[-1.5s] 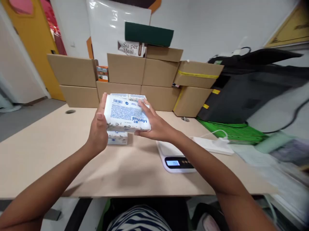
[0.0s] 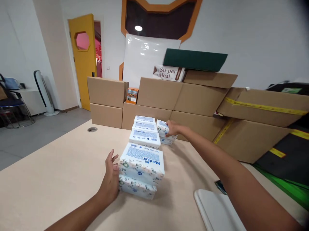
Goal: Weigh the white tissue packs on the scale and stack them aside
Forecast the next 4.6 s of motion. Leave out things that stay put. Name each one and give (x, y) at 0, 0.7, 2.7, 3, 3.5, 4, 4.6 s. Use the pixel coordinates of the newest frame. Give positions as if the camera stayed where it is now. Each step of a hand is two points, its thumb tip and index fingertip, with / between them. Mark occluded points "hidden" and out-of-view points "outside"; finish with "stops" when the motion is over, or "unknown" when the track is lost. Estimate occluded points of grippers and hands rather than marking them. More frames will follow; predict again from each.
white floral tissue pack: (165, 129) (224, 159) (244, 210) (245, 209) (245, 209) (245, 209) outside
left hand: (114, 164)/(112, 151) (117, 191)/(107, 157) (212, 207)/(202, 189) (207, 203)/(197, 186) (206, 203)/(193, 182) (206, 201)/(195, 184) outside
right hand: (163, 130)/(163, 126) (231, 182)/(231, 141) (294, 197)/(237, 184) (299, 199)/(239, 182) outside/(255, 183) outside/(285, 195) outside/(228, 214)

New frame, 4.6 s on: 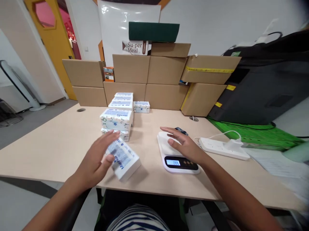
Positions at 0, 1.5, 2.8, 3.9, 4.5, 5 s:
white floral tissue pack: (123, 158) (114, 138) (115, 140) (116, 137) stops
white floral tissue pack: (141, 107) (141, 107) (141, 107) (143, 114) (146, 125) (167, 123)
left hand: (111, 156)/(119, 138) (119, 147)/(115, 137) (97, 122)/(111, 122) (91, 131)/(105, 129) (88, 126)/(102, 125) (89, 134)/(87, 124)
right hand: (166, 142)/(158, 132) (120, 148)/(118, 140) (121, 147)/(120, 136) (143, 116)/(139, 111) (148, 131)/(145, 117) (172, 134)/(168, 112)

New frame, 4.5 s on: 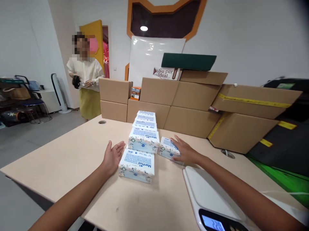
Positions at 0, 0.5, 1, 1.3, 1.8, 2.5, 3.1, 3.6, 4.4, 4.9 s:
white floral tissue pack: (170, 150) (207, 158) (218, 176) (219, 175) (220, 176) (223, 181) (226, 181) stops
left hand: (111, 141)/(124, 142) (119, 158)/(115, 142) (205, 194)/(193, 175) (211, 203)/(194, 178) (189, 172)/(197, 173) (198, 179)/(201, 176) (186, 169)/(185, 166) (187, 170)/(188, 167) (191, 173)/(196, 173) (189, 172)/(194, 172)
right hand: (173, 158)/(169, 139) (212, 174)/(206, 143) (224, 185)/(213, 172) (253, 173)/(233, 157) (267, 172)/(231, 167) (254, 167)/(224, 162) (268, 172)/(236, 165) (275, 176)/(238, 165) (276, 173)/(236, 165) (273, 174)/(235, 166)

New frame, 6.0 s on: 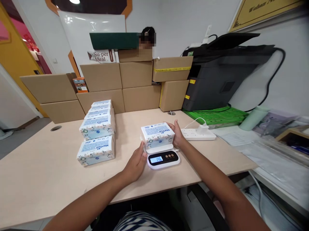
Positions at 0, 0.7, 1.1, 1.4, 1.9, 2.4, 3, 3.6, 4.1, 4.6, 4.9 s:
right hand: (175, 117)/(164, 123) (175, 119)/(163, 122) (174, 120)/(164, 122) (174, 120)/(162, 121) (174, 120)/(161, 122) (176, 120)/(164, 121) (179, 120)/(166, 121) (179, 119)/(167, 122) (179, 118)/(168, 122) (180, 119)/(169, 122) (183, 119)/(170, 122)

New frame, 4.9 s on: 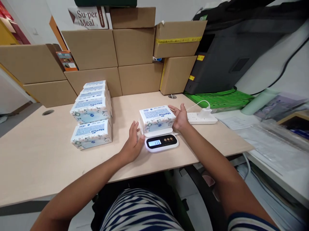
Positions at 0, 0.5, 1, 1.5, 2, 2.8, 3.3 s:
white floral tissue pack: (157, 118) (157, 118) (157, 118) (157, 118) (156, 121) (77, 136) (85, 129)
left hand: (144, 137)/(138, 124) (143, 136)/(137, 125) (143, 136)/(138, 126) (143, 136)/(139, 125) (144, 136)/(140, 123) (73, 144)/(70, 137) (95, 146)/(80, 133)
right hand: (182, 104)/(169, 108) (184, 104)/(170, 107) (184, 103)/(170, 106) (182, 103)/(169, 107) (176, 101)/(163, 107) (96, 144)/(83, 126) (141, 122)/(137, 114)

